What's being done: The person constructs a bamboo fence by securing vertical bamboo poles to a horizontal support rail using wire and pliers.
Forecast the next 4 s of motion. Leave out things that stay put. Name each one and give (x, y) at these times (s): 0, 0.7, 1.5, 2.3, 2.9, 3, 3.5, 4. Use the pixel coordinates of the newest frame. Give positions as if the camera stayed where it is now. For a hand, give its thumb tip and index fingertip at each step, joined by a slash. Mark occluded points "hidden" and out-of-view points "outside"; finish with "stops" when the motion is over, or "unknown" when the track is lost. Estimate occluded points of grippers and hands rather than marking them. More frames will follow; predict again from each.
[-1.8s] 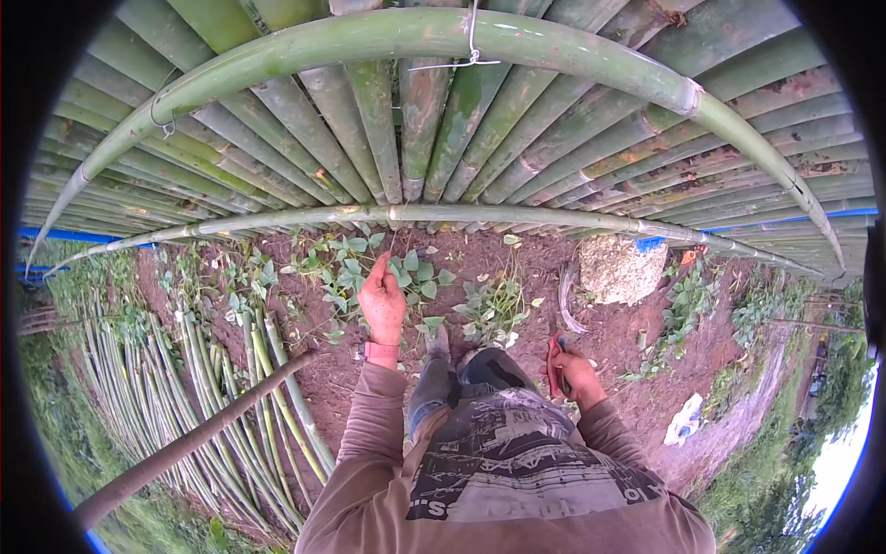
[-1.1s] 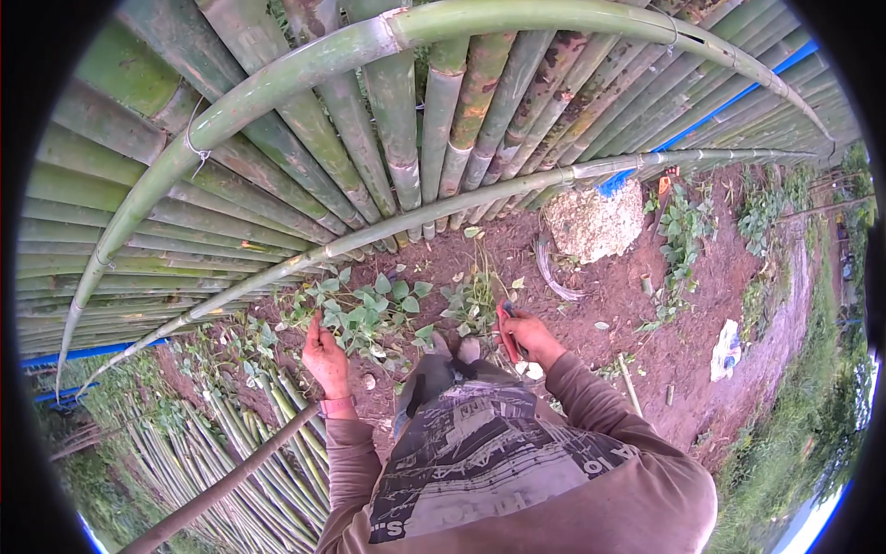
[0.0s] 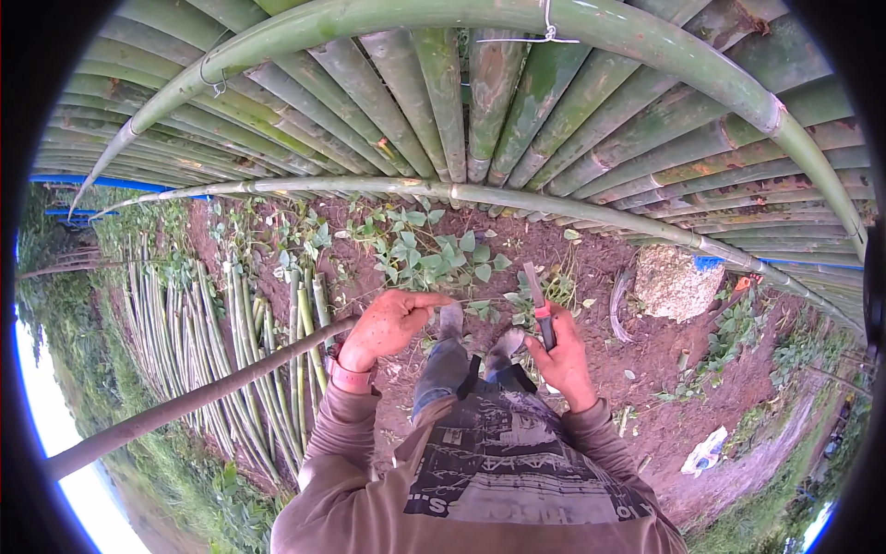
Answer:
red and black pliers: (541, 307) (557, 250) (575, 345) (571, 368) (569, 377) (570, 379) (556, 374) (558, 371)
short piece of tie wire: (468, 302) (464, 274) (498, 189) (515, 171) (508, 177) (512, 179) hidden hidden
left hand: (424, 314)/(444, 303) (421, 301)/(431, 287) (490, 220)/(493, 197) (513, 198)/(512, 179) (507, 201)/(508, 182) (508, 196)/(509, 181) (514, 196)/(515, 191) (509, 195)/(515, 191)
right hand: (532, 341)/(542, 313) (533, 278)/(543, 267) (559, 361)/(563, 353) (557, 386)/(562, 383) (557, 397)/(561, 388) (557, 397)/(560, 389) (544, 392)/(549, 385) (545, 387)/(548, 379)

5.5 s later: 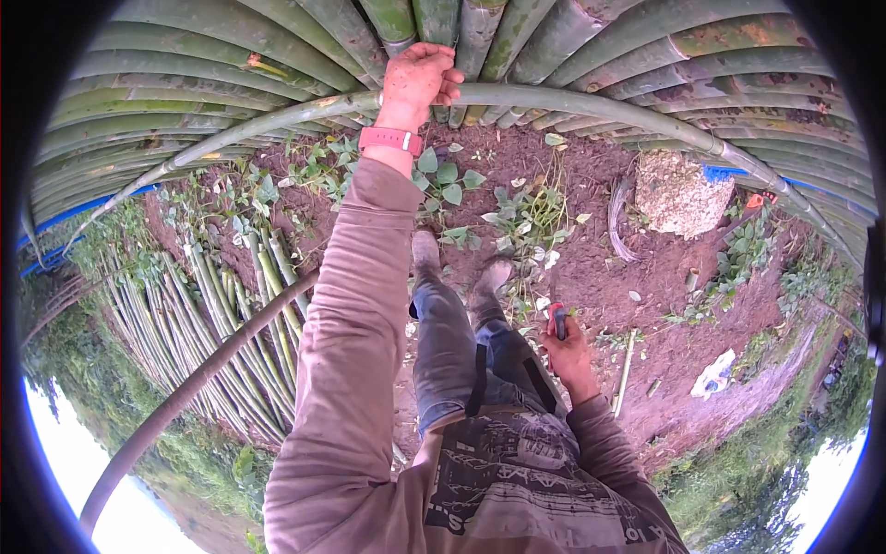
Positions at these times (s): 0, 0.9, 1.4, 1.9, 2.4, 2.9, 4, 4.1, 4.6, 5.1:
red and black pliers: (556, 313) (552, 315) (541, 311) (490, 299) (500, 321) (500, 317) (456, 217) (440, 189) (437, 122) (439, 115)
left hand: (449, 59)/(450, 53) (457, 63)/(467, 46) (449, 102)/(461, 91) (453, 93)/(451, 83) (458, 94)/(455, 85) (451, 80)/(450, 75) (416, 24)/(421, 27) (418, 25)/(423, 28) (416, 25)/(422, 33) (427, 30)/(435, 38)
right hand: (543, 335)/(546, 326) (538, 336)/(543, 328) (526, 335)/(532, 327) (468, 326)/(476, 318) (474, 336)/(484, 327) (475, 331)/(482, 327) (435, 240)/(442, 236) (424, 213)/(432, 203) (419, 149)/(435, 128) (428, 141)/(438, 125)

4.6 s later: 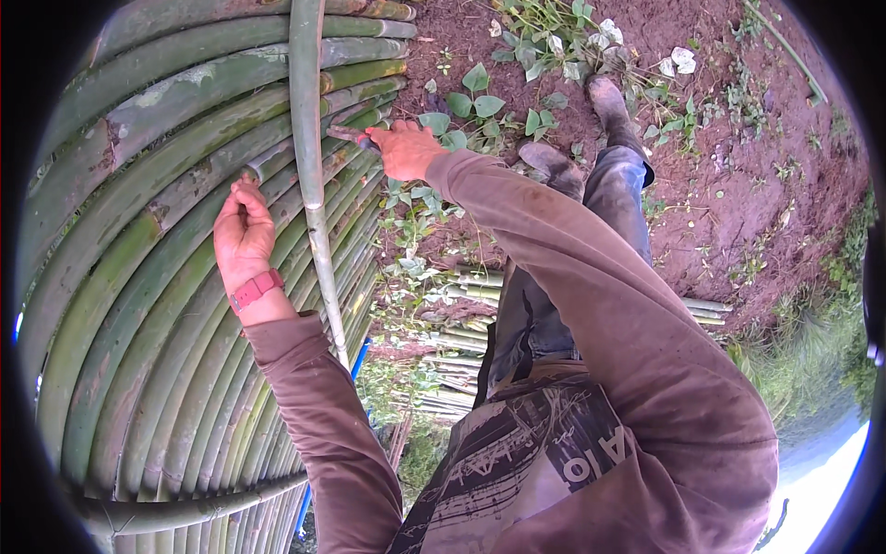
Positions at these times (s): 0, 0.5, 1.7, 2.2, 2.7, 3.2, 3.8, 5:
red and black pliers: (360, 137) (355, 130) (399, 150) (386, 170) (339, 185) (374, 157) (387, 143) (376, 163)
short piece of tie wire: hidden hidden (332, 131) (346, 115) (309, 143) (324, 124) (299, 121) (319, 127)
left hand: (233, 187)/(245, 174) (234, 181)/(246, 166) (361, 137)/(360, 139) (375, 126)/(374, 126) (358, 116)/(356, 112) (379, 111)/(382, 103) (328, 110)/(324, 109) (329, 148)/(332, 155)
right hand: (386, 164)/(370, 137) (383, 148)/(370, 131) (427, 177)/(412, 167) (406, 195)/(393, 172) (360, 208)/(348, 192) (406, 183)/(393, 138) (419, 162)/(409, 134) (391, 178)/(371, 161)

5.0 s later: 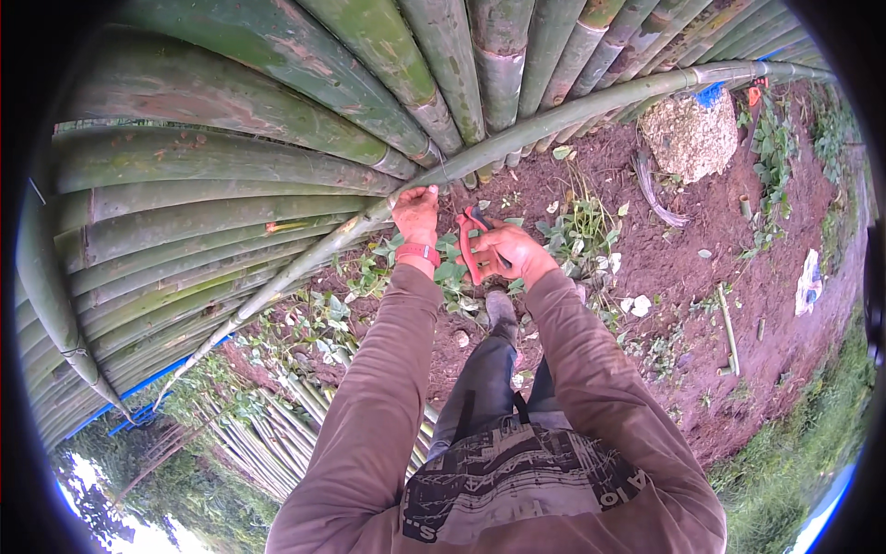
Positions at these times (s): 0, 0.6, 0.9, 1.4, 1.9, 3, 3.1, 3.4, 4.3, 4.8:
red and black pliers: (471, 229) (466, 228) (486, 203) (503, 275) (473, 268) (456, 223) (458, 224) (477, 198) (464, 225) (470, 214)
short piece of tie wire: (443, 166) (444, 172) (478, 169) (463, 175) (447, 181) (445, 180) (443, 181) (453, 176) (450, 179) (446, 173)
left hand: (434, 184)/(427, 190) (432, 182)/(424, 189) (453, 205)/(443, 210) (322, 259)/(250, 250) unknown
right hand: (475, 247)/(463, 223) (471, 236)/(459, 230) (495, 223)/(502, 204) (508, 297)/(505, 284) (476, 292)/(471, 285) (463, 246)/(450, 231) (461, 247)/(450, 234) (493, 211)/(504, 194) (471, 245)/(453, 223) (483, 236)/(486, 208)

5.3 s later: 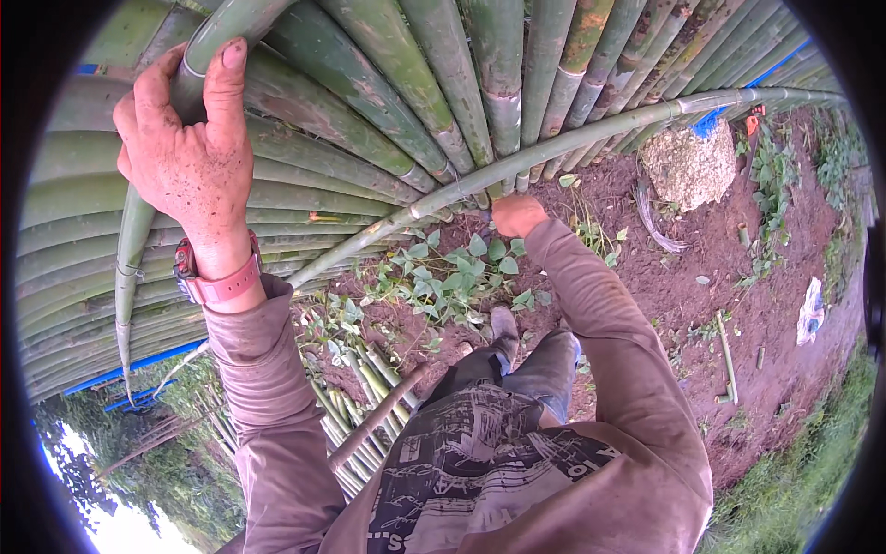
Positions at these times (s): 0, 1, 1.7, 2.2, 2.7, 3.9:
red and black pliers: (490, 212) (591, 359) (609, 374) (608, 368) (630, 330) (415, 322)
bundle of cut wires: (648, 222) (648, 222) (635, 235) (619, 301) (595, 351) (434, 341)
left hand: (238, 48)/(183, 53) (620, 257)/(620, 248) (639, 234)/(635, 232) (619, 307)/(615, 301) (612, 361)/(599, 351) (411, 328)/(419, 330)
right hand: (506, 221)/(506, 219) (582, 369)/(596, 368) (602, 387)/(621, 376) (603, 382)/(617, 375) (626, 318)/(624, 321) (428, 343)/(421, 331)

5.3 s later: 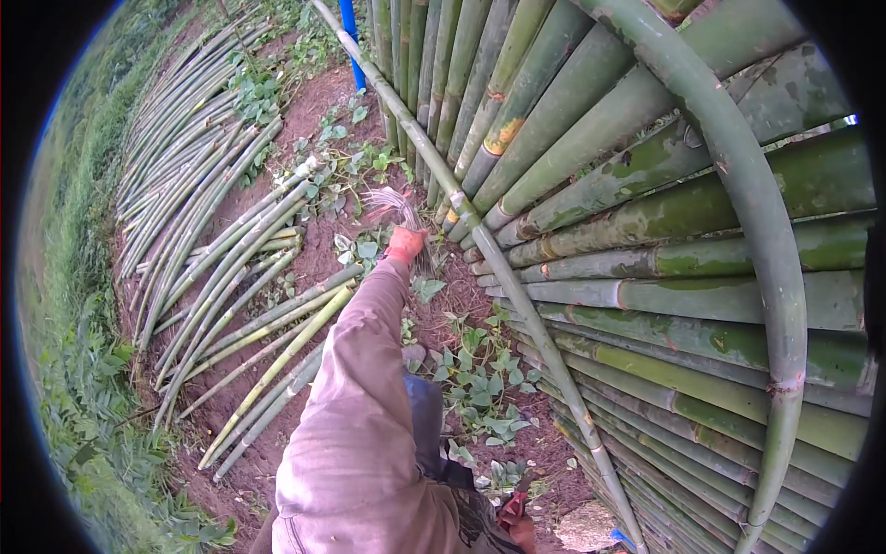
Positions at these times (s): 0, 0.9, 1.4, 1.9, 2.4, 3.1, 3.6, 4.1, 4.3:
red and black pliers: (514, 507) (584, 512) (638, 542) (548, 484) (498, 491) (500, 485) (463, 477) (453, 466) (456, 458)
short piece of tie wire: hidden (558, 488) (618, 502) (546, 445) (492, 330) (536, 359) (543, 352) (571, 349) (573, 342)
left hand: (427, 236)/(410, 243) (554, 476)/(565, 473) (595, 482)/(604, 481) (503, 425)/(512, 424) (488, 332)/(495, 327) (526, 359)/(534, 349) (514, 357)/(523, 348) (543, 358)/(554, 349) (551, 350)/(562, 341)
right hand: (503, 511)/(508, 499) (562, 528)/(571, 505) outside/(629, 532) (546, 485)/(544, 476) (499, 493)/(505, 482) (493, 491)/(497, 478) (459, 480)/(465, 469) (448, 470)/(451, 463) (449, 461)/(453, 451)

